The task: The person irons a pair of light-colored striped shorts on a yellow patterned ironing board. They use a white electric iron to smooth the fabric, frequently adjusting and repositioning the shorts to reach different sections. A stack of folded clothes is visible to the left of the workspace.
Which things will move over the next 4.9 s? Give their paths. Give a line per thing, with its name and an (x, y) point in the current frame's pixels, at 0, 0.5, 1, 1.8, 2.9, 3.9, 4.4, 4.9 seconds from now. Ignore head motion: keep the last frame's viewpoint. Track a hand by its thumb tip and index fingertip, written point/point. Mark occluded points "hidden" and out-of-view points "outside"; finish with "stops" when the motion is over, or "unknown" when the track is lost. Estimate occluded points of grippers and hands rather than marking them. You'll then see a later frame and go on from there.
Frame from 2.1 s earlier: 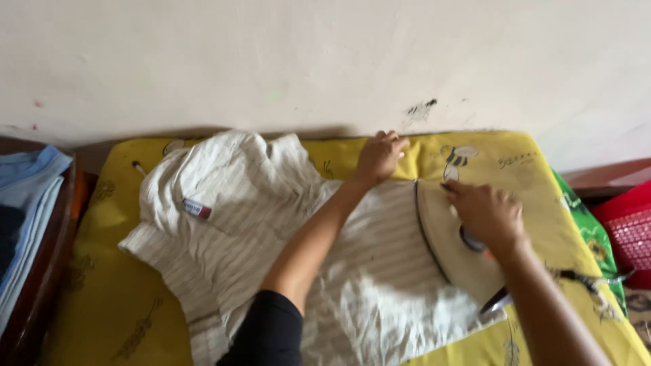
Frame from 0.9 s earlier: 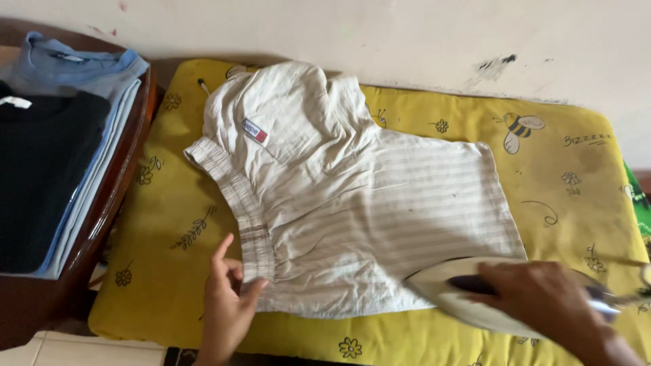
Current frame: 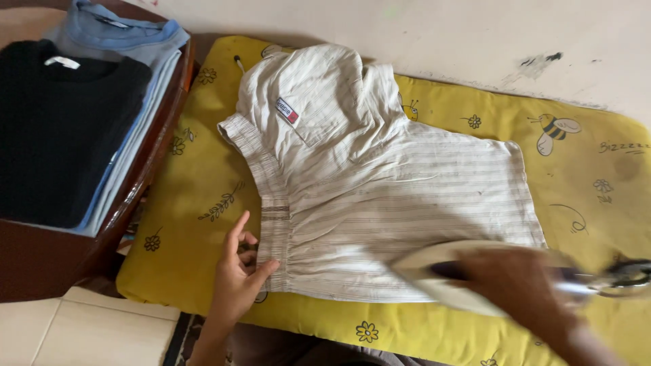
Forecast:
white and purple electric iron: (486, 277) (430, 277) (500, 275) (401, 184) (401, 230) (460, 153) (426, 149) (420, 154)
light striped shorts: (364, 183) (362, 183) (363, 185) (361, 208) (364, 181) (360, 187) stops
left hand: (274, 263)/(245, 215) (275, 261)/(249, 217) (279, 260)/(266, 225) (370, 342)/(373, 302) (356, 329)/(362, 321) (417, 319)/(416, 262) (414, 325)/(414, 262) (409, 331)/(422, 278)
right hand: (446, 273)/(471, 272) (410, 274)/(413, 272) (464, 286)/(490, 250) (372, 181)/(388, 178) (358, 232)/(379, 218) (415, 144)/(454, 141) (391, 152)/(420, 138) (380, 166)/(406, 142)

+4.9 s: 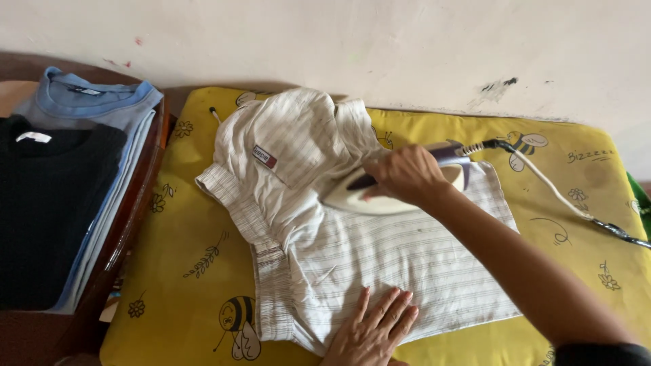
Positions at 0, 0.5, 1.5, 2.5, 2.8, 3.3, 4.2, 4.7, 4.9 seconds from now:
white and purple electric iron: (399, 183) (440, 220) (451, 219) (430, 231) (413, 181) (519, 220) (407, 234) (429, 237) (479, 286)
left hand: outside/(416, 309) (403, 342)/(419, 317) (402, 342)/(417, 302) (371, 159)/(367, 142) (374, 171)/(368, 148) (345, 264)/(340, 223) (311, 292)/(284, 231) (327, 324)/(301, 261) (324, 329)/(296, 264)
right hand: (363, 199)/(384, 173) (397, 225)/(424, 207) (411, 191)/(444, 192) (414, 192)/(404, 174) (404, 147)/(408, 144) (482, 200)/(505, 192) (372, 244)/(378, 222) (385, 231)/(404, 223) (444, 294)/(457, 277)

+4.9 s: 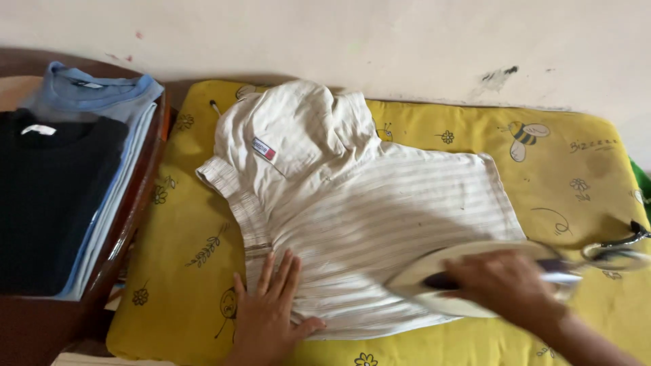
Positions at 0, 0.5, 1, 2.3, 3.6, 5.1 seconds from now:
white and purple electric iron: (480, 279) (450, 303) (502, 303) (401, 198) (595, 191) (595, 191)
light striped shorts: (344, 211) (344, 211) (344, 211) (344, 211) (351, 219) (369, 296)
left hand: (326, 322)/(297, 258) (284, 303)/(276, 261) (279, 303)/(267, 262) (276, 305)/(258, 264) (275, 323)/(288, 303) (251, 260)/(236, 249)
right hand: (445, 287)/(458, 270) (433, 312)/(419, 296) (470, 302)/(485, 288) (365, 201)/(388, 184) (481, 189)/(453, 160) (428, 230)/(429, 201)

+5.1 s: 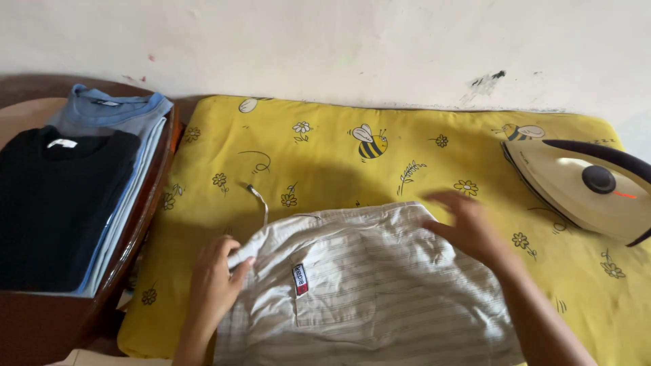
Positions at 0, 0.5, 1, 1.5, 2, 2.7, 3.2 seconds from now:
white and purple electric iron: (585, 188) (585, 188) (585, 188) (585, 188) (585, 188) (583, 184) (431, 226)
light striped shorts: (366, 295) (362, 296) (360, 259) (360, 256) stops
left hand: (252, 259)/(238, 250) (205, 274)/(200, 261) (252, 179)/(243, 178) (343, 207)/(344, 183) (343, 210)/(334, 171) (296, 212)/(291, 212) (292, 210)/(283, 174)
right hand: (422, 229)/(423, 201) (516, 242)/(536, 239) (460, 162)/(462, 159) (367, 215)/(368, 186) (394, 254)/(400, 214) (554, 166)/(581, 143) (407, 217)/(413, 198)

